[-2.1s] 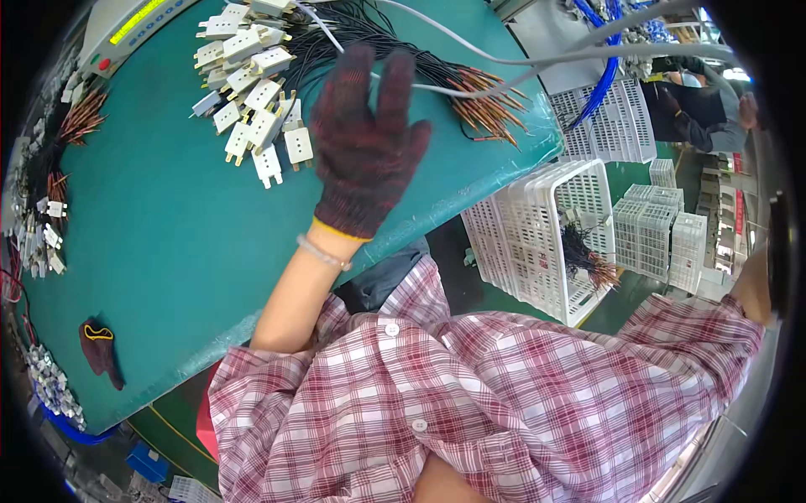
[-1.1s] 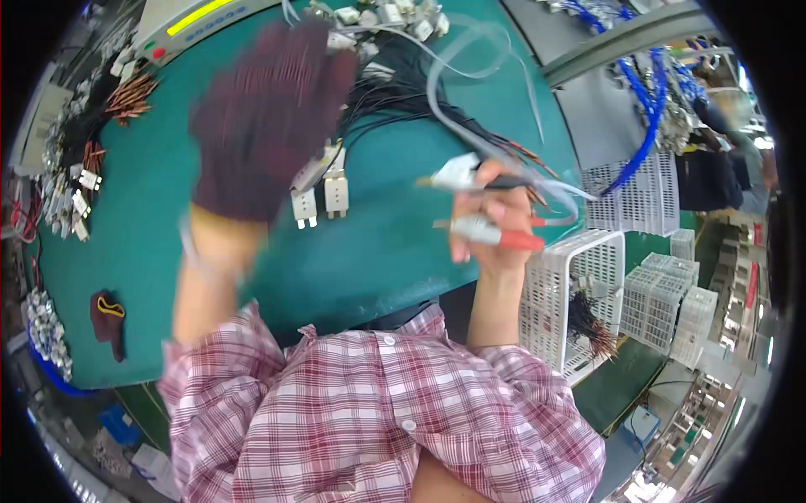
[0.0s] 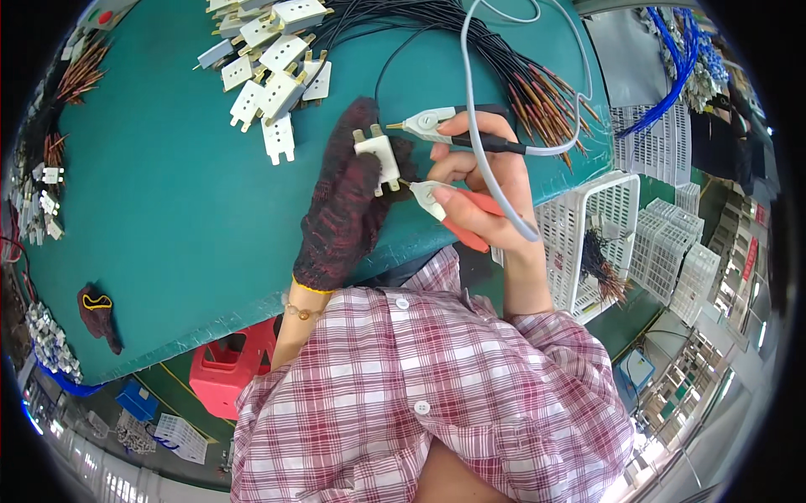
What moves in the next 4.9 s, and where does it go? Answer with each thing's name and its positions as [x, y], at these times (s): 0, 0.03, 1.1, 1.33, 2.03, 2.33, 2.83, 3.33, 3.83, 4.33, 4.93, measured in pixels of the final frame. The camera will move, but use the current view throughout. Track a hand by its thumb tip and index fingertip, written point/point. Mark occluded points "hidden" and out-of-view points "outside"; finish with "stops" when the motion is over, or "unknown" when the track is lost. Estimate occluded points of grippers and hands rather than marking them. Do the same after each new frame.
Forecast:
red-handled test clip: [451, 210] [450, 211] [448, 220] [461, 219] [453, 219] [449, 220] [469, 179] [477, 186] [493, 191] [496, 189] [423, 112]
black-handled test clip: [451, 126] [450, 127] [444, 108] [469, 109] [451, 141] [443, 140] [467, 90] [481, 125] [499, 108] [506, 107] [432, 54]
white thermostat with black lead: [378, 160] [369, 156] [392, 172] [402, 176] [409, 176] [405, 173] [420, 179] [435, 185] [450, 191] stops
white thermostat with black lead: [281, 94] [281, 94] [281, 94] [281, 94] [281, 94] [281, 94] [281, 94] [388, 106] [439, 133] [454, 134] [432, 151]
left hand: [367, 161]/[376, 142] [368, 160]/[377, 141] [403, 183]/[408, 142] [381, 171]/[386, 134] [404, 169]/[387, 110] [393, 170]/[382, 122] [395, 182]/[391, 162] [402, 147]/[387, 97] [429, 156]/[429, 100] [432, 170]/[431, 105] [389, 154]/[379, 118]
right hand: [435, 201]/[444, 127] [436, 202]/[446, 127] [422, 207]/[428, 162] [447, 199]/[455, 133] [454, 185]/[437, 161] [450, 188]/[439, 152] [461, 144]/[453, 95] [472, 162]/[463, 156] [495, 160]/[490, 115] [500, 153]/[498, 113] [424, 82]/[419, 55]

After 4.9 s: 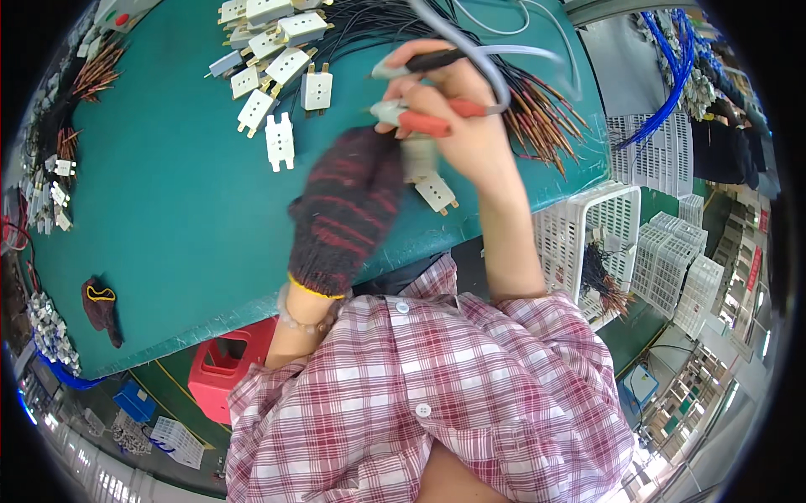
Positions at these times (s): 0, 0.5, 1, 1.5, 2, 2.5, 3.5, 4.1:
red-handled test clip: [411, 118] [444, 173] [442, 156] [448, 151] [496, 103] [441, 154] [418, 200] [426, 197]
black-handled test clip: [418, 63] [434, 106] [440, 81] [440, 79] [488, 31] [434, 93] [401, 120] [403, 118]
white thermostat with black lead: [317, 89] [324, 97] [383, 109] [396, 114] [453, 120] hidden hidden hidden
white thermostat with black lead: [280, 141] [280, 141] [280, 141] [280, 141] [280, 141] [285, 146] [363, 166] [371, 164]
left hand: [381, 160]/[371, 125] [341, 102]/[308, 84] [339, 98]/[370, 81] [388, 139]/[373, 99] [443, 144]/[434, 103] [316, 157]/[274, 134] [354, 199]/[340, 149] [358, 200]/[341, 152]
right hand: [411, 89]/[406, 65] [438, 145]/[425, 130] [441, 122]/[427, 83] [445, 115]/[429, 85] [478, 63]/[462, 34] [435, 122]/[415, 97] [414, 159]/[394, 132] [418, 152]/[400, 125]

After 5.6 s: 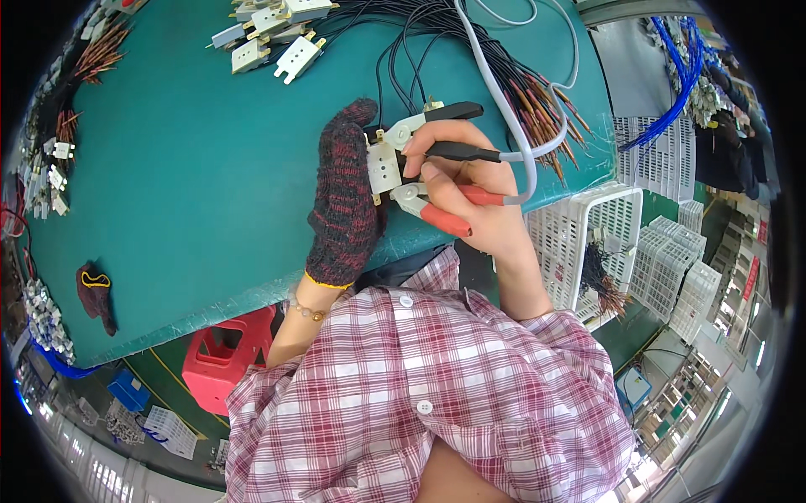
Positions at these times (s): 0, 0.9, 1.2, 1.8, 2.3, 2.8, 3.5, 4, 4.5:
red-handled test clip: [428, 210] [426, 209] [489, 165] [443, 169] [429, 127] [423, 133] [459, 122] [426, 107] [415, 197]
black-handled test clip: [428, 133] [425, 132] [476, 81] [438, 116] [436, 65] [433, 71] [458, 64] [428, 61] [423, 117]
white thermostat with black lead: [383, 167] [388, 168] [413, 184] [405, 186] [396, 188] stops
white thermostat with black lead: [298, 57] [298, 57] [298, 57] [363, 92] [378, 94] [384, 94] [397, 93] hidden hidden
white thermostat with black lead: [249, 55] [249, 55] [249, 55] [249, 55] [249, 55] [249, 55] [249, 55] [269, 77] [364, 143]
left hand: [372, 197]/[356, 135] [378, 196]/[361, 132] [372, 225]/[374, 184] [367, 107]/[336, 73] [358, 90]/[386, 81] [385, 103]/[381, 83] [394, 95]/[393, 68] [281, 88]/[260, 62] [363, 148]/[366, 112]
right hand: [426, 171]/[420, 175] [425, 174]/[412, 150] [466, 120]/[456, 85] [434, 145]/[419, 136] [436, 91]/[428, 62] [426, 98]/[417, 73] [461, 82]/[453, 55] [427, 78]/[414, 62] [421, 153]/[417, 119]

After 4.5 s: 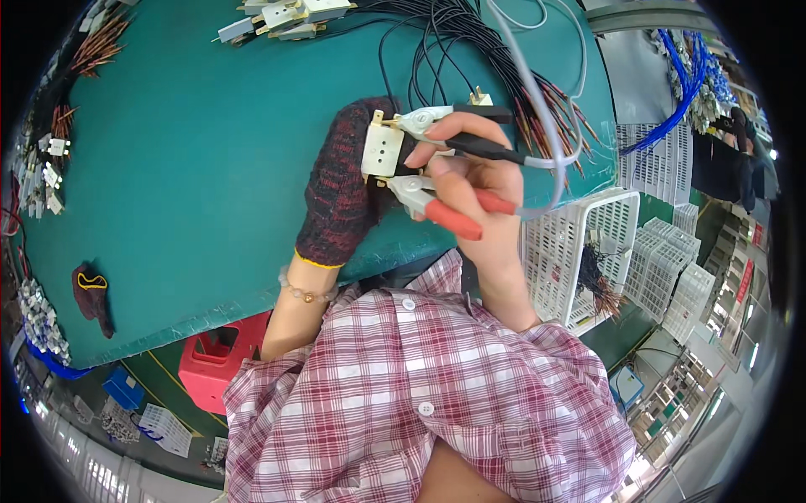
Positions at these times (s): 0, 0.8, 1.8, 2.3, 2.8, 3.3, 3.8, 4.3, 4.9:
red-handled test clip: [433, 206] [434, 202] [445, 161] [426, 187] [435, 182] [431, 132] [447, 137] [465, 150] [462, 148]
black-handled test clip: [443, 126] [444, 127] [445, 105] [439, 113] [443, 113] [440, 76] [457, 77] stops
white thermostat with black lead: [382, 148] [398, 151] hidden hidden hidden hidden hidden hidden hidden
white thermostat with black lead: [282, 14] [282, 14] [355, 119] [388, 132] [395, 134] [439, 167] [439, 167] hidden hidden
white thermostat with black lead: [326, 6] [326, 6] [326, 6] [326, 6] [326, 6] [326, 6] [382, 78] [401, 108] [412, 114]
left hand: [379, 153]/[379, 115] [399, 164]/[386, 113] [319, 88]/[353, 103] [381, 158]/[368, 107] [388, 151]/[382, 98] [304, 64]/[273, 39] [372, 95]/[370, 68] [390, 133]/[401, 79] [384, 140]/[393, 79]
right hand: [440, 163]/[437, 127] [440, 156]/[438, 131] [446, 126]/[434, 104] [431, 146]/[428, 117] [443, 141]/[442, 110] [435, 96]/[421, 75] [459, 97]/[447, 72] [469, 111]/[454, 76] [466, 113]/[451, 81]

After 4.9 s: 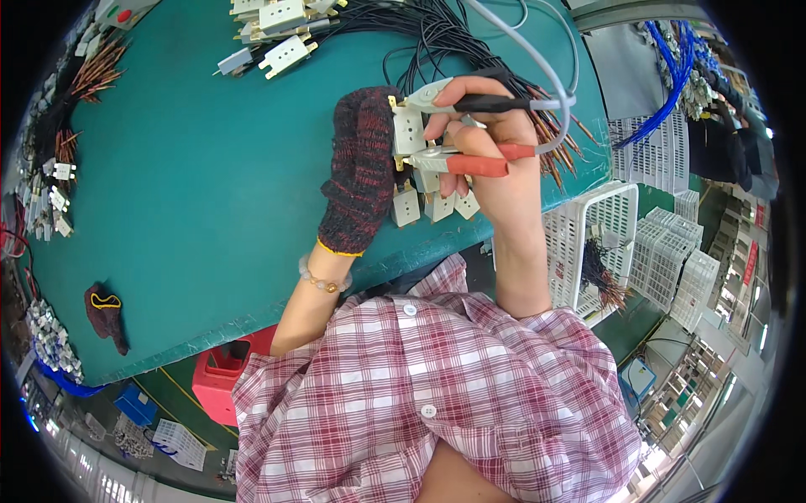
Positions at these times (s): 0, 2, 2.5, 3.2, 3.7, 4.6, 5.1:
red-handled test clip: [456, 162] [466, 150] [469, 143] [434, 131] [409, 163] [427, 177] [472, 101]
black-handled test clip: [451, 98] [463, 81] [464, 77] [428, 82] [401, 89] [432, 105] [463, 41]
white thermostat with black lead: [287, 54] [412, 115] [418, 117] [441, 175] hidden hidden hidden
white thermostat with black lead: [234, 62] [234, 62] [234, 62] [282, 121] [349, 138] [388, 150] [427, 167]
left hand: [383, 156]/[387, 99] [385, 144]/[397, 86] [392, 145]/[395, 87] [292, 127]/[270, 105] [323, 129]/[350, 120] [383, 182]/[369, 118] [410, 182]/[408, 137]
right hand: [458, 129]/[442, 99] [468, 117]/[452, 94] [469, 107]/[455, 83] [431, 107]/[416, 107] [403, 122]/[382, 99] [427, 143]/[434, 162] [451, 71]/[430, 48]

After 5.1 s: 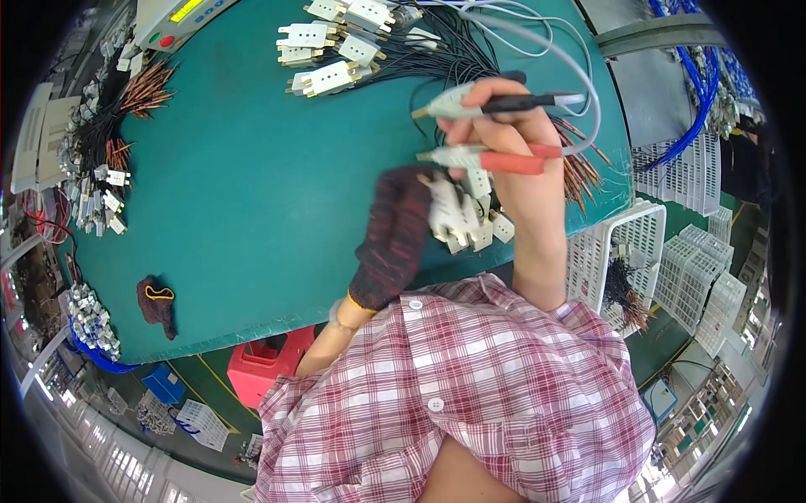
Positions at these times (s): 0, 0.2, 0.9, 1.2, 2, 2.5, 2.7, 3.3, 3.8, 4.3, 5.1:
red-handled test clip: [481, 158] [423, 187] [430, 192] [457, 213] [458, 237] [453, 233] [448, 234] [459, 223] [453, 225] [413, 224] [471, 237]
black-handled test clip: [476, 103] [418, 146] [422, 139] [448, 144] [460, 164] [453, 162] [446, 161] [448, 146] [445, 152] [404, 174] [470, 168]
white thermostat with black lead: [330, 77] [330, 77] [347, 174] [397, 197] [414, 195] [417, 194] [412, 191] [409, 190] [408, 187] [446, 253] hidden
left hand: [434, 216]/[433, 178] [334, 162]/[329, 134] [337, 157]/[365, 182] [411, 195]/[385, 143] [407, 196]/[392, 148] [412, 183]/[396, 141] [420, 191]/[398, 139] [404, 206]/[385, 164] [407, 210]/[392, 158] [303, 163]/[286, 132] [421, 192]/[420, 158]
right hand: [465, 132]/[448, 110] [420, 168]/[412, 163] [427, 169]/[417, 162] [450, 179]/[432, 152] [454, 204]/[448, 175] [451, 198]/[442, 184] [446, 192]/[437, 178] [454, 187]/[440, 156] [448, 188]/[436, 168] [409, 207]/[397, 193] [468, 207]/[460, 180]

